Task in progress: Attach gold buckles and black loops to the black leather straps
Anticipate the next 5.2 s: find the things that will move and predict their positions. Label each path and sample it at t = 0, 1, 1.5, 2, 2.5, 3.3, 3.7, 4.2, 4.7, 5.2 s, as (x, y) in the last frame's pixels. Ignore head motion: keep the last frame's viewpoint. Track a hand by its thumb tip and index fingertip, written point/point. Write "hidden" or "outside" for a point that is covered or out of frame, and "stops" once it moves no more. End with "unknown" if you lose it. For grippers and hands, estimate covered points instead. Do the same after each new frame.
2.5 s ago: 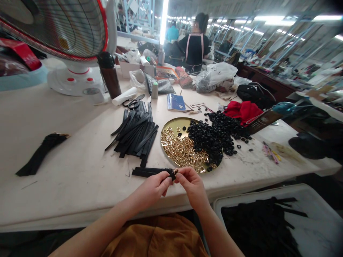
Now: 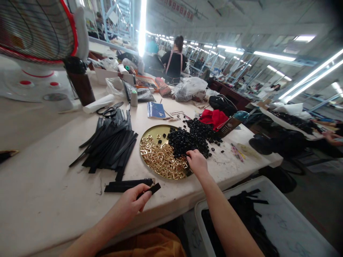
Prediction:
black leather strap: (144, 193) (140, 187) (141, 190) (144, 196) (142, 199) (139, 204) (140, 206) (141, 207) (137, 206) (130, 196)
bunch of buckled black straps: (128, 186) (128, 186) (128, 186) (128, 186) (128, 186) (128, 186) (128, 186) (128, 186) (128, 186) (126, 197)
gold buckle: hidden hidden hidden hidden (145, 198) (153, 198) (154, 195) hidden hidden hidden
small black loop: hidden (153, 180) (152, 184) (151, 193) hidden hidden hidden hidden hidden hidden
left hand: (154, 193)/(152, 199) (145, 186)/(146, 189) (145, 189)/(144, 195) (146, 196)/(148, 201) (142, 203)/(147, 183) (146, 206)/(145, 203) (143, 212)/(146, 205) (141, 212)/(147, 207) (141, 206)/(145, 202) (140, 193)/(140, 189)
right hand: (188, 157)/(187, 155) (155, 181)/(152, 175) (155, 185)/(155, 184) (154, 191)/(153, 189) (148, 197)/(147, 196) (151, 200)/(151, 201) (151, 197)/(154, 191) (150, 202)/(152, 199) (149, 199)/(147, 200) (147, 189)/(149, 181)

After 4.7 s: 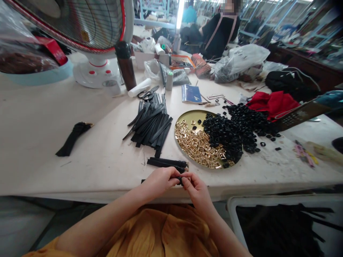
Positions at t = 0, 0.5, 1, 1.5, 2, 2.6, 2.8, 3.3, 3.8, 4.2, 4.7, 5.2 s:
black leather strap: (174, 179) (167, 169) hidden hidden hidden hidden hidden hidden hidden hidden hidden hidden
bunch of buckled black straps: (167, 164) (167, 169) (66, 136) (57, 133) hidden hidden hidden hidden hidden hidden hidden hidden
black leather strap: hidden hidden hidden hidden (169, 158) (171, 168) (170, 173) (173, 174) (180, 162) (175, 171) (173, 163) (159, 200)
gold buckle: hidden hidden hidden hidden hidden hidden hidden hidden hidden hidden (194, 158) (201, 158)
small black loop: hidden hidden hidden hidden hidden hidden hidden (219, 142) (198, 157) (181, 170) hidden hidden
left hand: (178, 180)/(181, 178) (176, 170)/(176, 167) (81, 140)/(79, 129) (142, 122)/(139, 122) (161, 155)/(160, 157) (185, 154)/(188, 154) (183, 163)/(189, 160) (182, 170)/(187, 166) (183, 163)/(183, 172) (177, 172)/(175, 178) (176, 163)/(175, 173) (176, 191)/(173, 193)
right hand: (185, 177)/(182, 177) (182, 167)/(183, 161) (184, 169)/(184, 163) (182, 166)/(180, 162) (188, 166)/(190, 157) (219, 146)/(214, 143) (217, 145)/(215, 144) (218, 145)/(217, 142) (201, 156)/(200, 158) (185, 169)/(189, 165) (192, 160)/(193, 159) (199, 159)/(199, 161)

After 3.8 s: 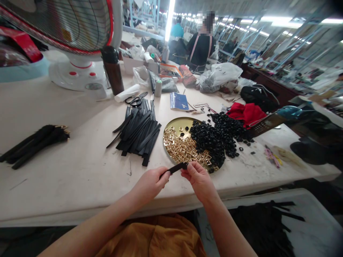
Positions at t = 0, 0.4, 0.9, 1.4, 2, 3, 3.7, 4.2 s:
black leather strap: (168, 172) (163, 182) (161, 173) (145, 217) (164, 212) (178, 180) (172, 182) (174, 178)
gold buckle: hidden hidden (182, 166) (189, 166) (183, 201) (189, 174) (179, 177) hidden
small black loop: (185, 166) (169, 180) hidden hidden hidden hidden hidden hidden
left hand: (171, 173)/(171, 182) (165, 182)/(164, 189) (164, 173)/(164, 183) (164, 204)/(161, 206) (189, 209)/(181, 207) (179, 181)/(176, 189) (180, 179)/(176, 186) (182, 181)/(176, 183)
right hand: (189, 165)/(188, 167) (173, 179)/(177, 174) (180, 169)/(181, 168) (186, 168)/(187, 169) (187, 203)/(186, 198) (192, 172)/(189, 170) (183, 174)/(182, 181) (185, 179)/(182, 185)

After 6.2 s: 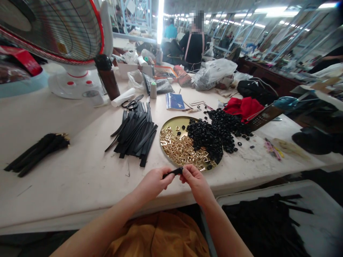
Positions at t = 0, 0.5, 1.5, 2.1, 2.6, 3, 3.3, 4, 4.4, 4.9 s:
black leather strap: (168, 174) (170, 178) (166, 185) (166, 187) (166, 188) (169, 190) (171, 188) (172, 190) (166, 178) (151, 171)
gold buckle: hidden hidden (175, 184) hidden hidden hidden hidden (185, 190) (174, 175) (172, 171)
left hand: (175, 175)/(174, 183) (176, 179)/(174, 187) (172, 186)/(171, 181) (171, 193)/(173, 182) (168, 192)/(170, 192) (169, 194)/(172, 196) (171, 192)/(170, 197) (174, 193)/(170, 202) (168, 180)/(164, 183) (145, 144)/(142, 144)
right hand: (183, 169)/(182, 172) (180, 174)/(180, 173) (176, 184)/(174, 187) (175, 180)/(177, 177) (174, 187)/(173, 186) (175, 189)/(174, 191) (179, 186)/(178, 186) (177, 190)/(177, 189) (172, 176)/(171, 175) (178, 170)/(176, 166)

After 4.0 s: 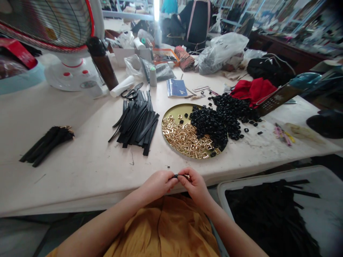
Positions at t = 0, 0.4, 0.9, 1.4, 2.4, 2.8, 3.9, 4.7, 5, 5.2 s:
black leather strap: (175, 176) (166, 165) (153, 159) stops
black leather strap: hidden hidden hidden (176, 168) (163, 178) (164, 179) (174, 166) (171, 172) (171, 174) (173, 172)
gold buckle: (187, 176) (177, 163) (175, 159) stops
small black loop: hidden hidden hidden hidden hidden (210, 147) (185, 160) (175, 171) hidden hidden
left hand: (176, 179)/(173, 187) (170, 167)/(166, 170) (146, 133)/(143, 134) (178, 170)/(178, 174) (176, 170)/(176, 174) (176, 170)/(177, 173) (175, 167)/(178, 173) (177, 174)/(180, 179) (173, 176)/(175, 181) (173, 173)/(175, 161)
right hand: (180, 176)/(179, 176) (175, 164)/(173, 162) (180, 158)/(178, 154) (190, 157)/(191, 161) (223, 145)/(220, 145) (213, 147)/(212, 148) (187, 160)/(187, 162) (179, 171)/(177, 170) (180, 170)/(180, 170) (176, 172)/(176, 173)

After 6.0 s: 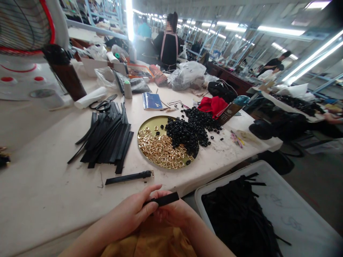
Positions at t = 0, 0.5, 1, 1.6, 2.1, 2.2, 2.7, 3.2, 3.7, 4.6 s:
black leather strap: (156, 203) (148, 183) (145, 176) (143, 180) (149, 187) stops
gold buckle: hidden hidden (158, 172) (156, 177) (159, 177) (157, 179) (151, 186) (150, 190) (150, 183) hidden
left hand: (155, 203)/(161, 186) (151, 182)/(150, 191) (155, 174)/(154, 178) (151, 179)/(150, 185) (150, 189)/(156, 189) (149, 190)/(155, 190) (150, 187)/(149, 197) (149, 189)/(149, 202) (155, 187)/(153, 185) (156, 185)/(158, 185)
right hand: (151, 203)/(151, 203) (182, 157)/(181, 157) (160, 172)/(160, 175) (156, 178)/(157, 171) (160, 175)/(160, 171) (160, 176)/(159, 173) (154, 183)/(154, 184) (154, 185)/(154, 187) (159, 183)/(156, 188) (191, 150)/(190, 149)

